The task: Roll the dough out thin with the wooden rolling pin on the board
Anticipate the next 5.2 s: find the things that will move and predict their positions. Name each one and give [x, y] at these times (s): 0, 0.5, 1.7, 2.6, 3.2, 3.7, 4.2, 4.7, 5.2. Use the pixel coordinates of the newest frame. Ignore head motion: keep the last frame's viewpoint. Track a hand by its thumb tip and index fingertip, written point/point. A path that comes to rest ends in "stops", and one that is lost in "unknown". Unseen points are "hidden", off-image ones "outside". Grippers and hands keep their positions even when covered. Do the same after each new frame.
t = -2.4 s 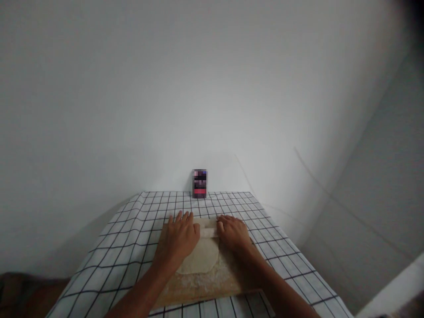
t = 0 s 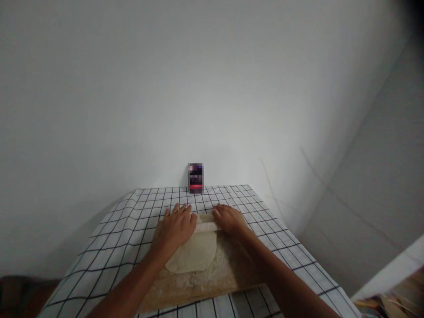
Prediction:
wooden rolling pin: [203, 227] [205, 237] [205, 230] [206, 241] [199, 223] [200, 223] [203, 226] [201, 221] [199, 216]
left hand: [192, 215]/[191, 208] [194, 231]/[196, 222] [195, 220]/[192, 211] [197, 233]/[197, 222] [189, 207]/[190, 208] [190, 206]/[189, 206] [193, 211]/[193, 208] [193, 205]/[191, 204] [192, 192]/[189, 197]
right hand: [215, 209]/[213, 214] [220, 225]/[215, 222] [214, 213]/[211, 212] [218, 226]/[215, 222] [202, 194]/[206, 203] [208, 202]/[209, 205] [214, 209]/[214, 213] [212, 199]/[214, 202] [211, 197]/[212, 197]

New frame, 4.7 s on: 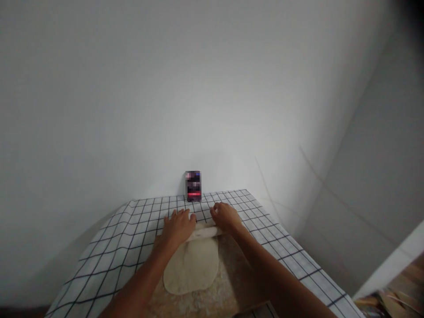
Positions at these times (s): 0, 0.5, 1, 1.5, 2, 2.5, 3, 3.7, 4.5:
wooden rolling pin: [202, 233] [199, 227] [201, 231] [204, 238] [203, 243] [205, 248] [205, 257] [206, 277] [199, 233]
left hand: [192, 216]/[190, 215] [191, 202]/[187, 207] [191, 211]/[188, 216] [194, 226]/[192, 225] [192, 236]/[191, 229] [191, 246]/[192, 232] [192, 257]/[190, 239] [191, 308]/[193, 267] [190, 217]/[191, 215]
right hand: [212, 208]/[214, 211] [210, 205]/[212, 205] [212, 210]/[212, 211] [212, 219]/[214, 222] [216, 226]/[216, 227] [218, 228]/[217, 229] [222, 241]/[219, 239] [229, 266]/[221, 252] [210, 207]/[210, 213]

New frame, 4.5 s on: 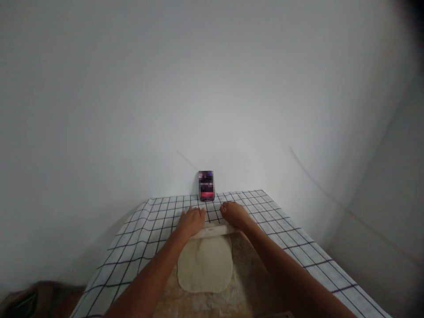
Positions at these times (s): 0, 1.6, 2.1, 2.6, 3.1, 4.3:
wooden rolling pin: [213, 231] [217, 237] [226, 243] [243, 261] [247, 242] [241, 220]
flat sheet of dough: [205, 260] [205, 260] [205, 260] [205, 260] [205, 260] [204, 244]
left hand: [203, 215]/[204, 213] [208, 232]/[200, 223] [223, 248]/[208, 233] outside/[245, 265] [203, 291]/[214, 285] [210, 252]/[214, 245]
right hand: [223, 206]/[224, 212] [217, 215]/[216, 215] [225, 221]/[221, 219] [248, 256]/[241, 242] [261, 254]/[262, 250] [237, 212]/[236, 222]

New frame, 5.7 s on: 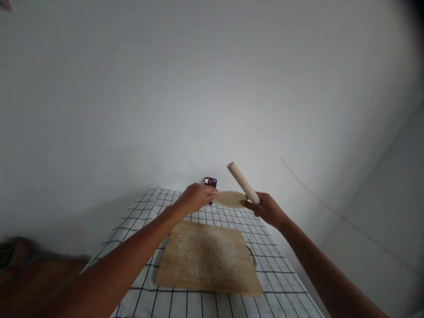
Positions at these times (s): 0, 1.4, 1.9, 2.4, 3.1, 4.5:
wooden rolling pin: [244, 184] [220, 247] [222, 247] [222, 253] [224, 256] [227, 276]
flat sheet of dough: [229, 199] [211, 246] stops
left hand: [216, 200]/[218, 198] [212, 233]/[214, 228] [211, 232]/[213, 224] [213, 238]/[215, 230] [215, 244]/[216, 230] [213, 283]/[218, 257]
right hand: [242, 204]/[245, 207] [231, 234]/[232, 236] [235, 233]/[228, 228] [239, 242]/[233, 235] [242, 250]/[236, 242] [249, 291]/[243, 277]

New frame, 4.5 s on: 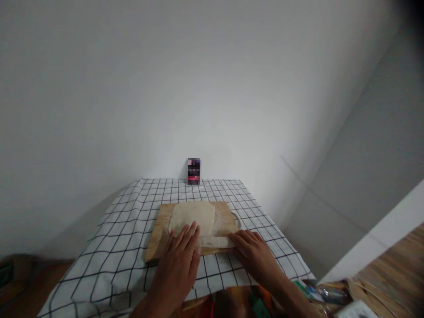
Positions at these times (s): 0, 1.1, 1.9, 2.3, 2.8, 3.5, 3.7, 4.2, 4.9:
wooden rolling pin: [212, 241] [207, 215] [207, 216] [209, 217] [210, 220] [202, 224] [196, 217] [193, 212] [196, 215]
left hand: [198, 250]/[202, 228] [195, 210]/[196, 202] [196, 212]/[197, 203] [197, 211]/[197, 203] [200, 214]/[199, 206] [193, 226]/[192, 222] [185, 211]/[184, 210] [181, 202]/[183, 204] [181, 210]/[183, 204]
right hand: [233, 248]/[227, 239] [215, 196]/[215, 202] [221, 198]/[219, 203] [224, 203]/[221, 202] [229, 208]/[226, 207] [215, 204]/[219, 215] [207, 197]/[210, 200] [207, 193]/[208, 195] [211, 197]/[212, 202]

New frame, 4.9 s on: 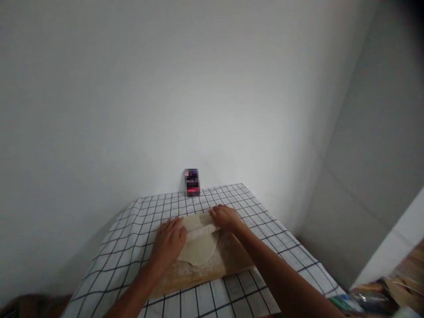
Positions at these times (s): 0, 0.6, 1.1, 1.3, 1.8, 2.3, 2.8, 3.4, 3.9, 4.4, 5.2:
wooden rolling pin: [198, 232] [200, 234] [199, 234] [201, 231] [203, 239] [202, 244] [199, 226] [201, 226] [202, 226] [206, 238] [207, 237]
left hand: [181, 229]/[183, 221] [183, 229]/[185, 224] [185, 232]/[188, 226] [184, 231]/[187, 225] [187, 232]/[187, 223] [193, 248]/[193, 232] [187, 220]/[184, 213] [191, 224]/[188, 216] [191, 223]/[189, 217] [198, 239]/[196, 225] [199, 237]/[198, 223]
right hand: [212, 209]/[214, 215] [214, 211]/[215, 217] [216, 214]/[214, 216] [217, 215]/[214, 215] [218, 217]/[214, 215] [221, 229]/[216, 227] [206, 207]/[209, 213] [214, 209]/[215, 215] [214, 208]/[215, 215] [222, 225]/[217, 224] [221, 225]/[216, 219]

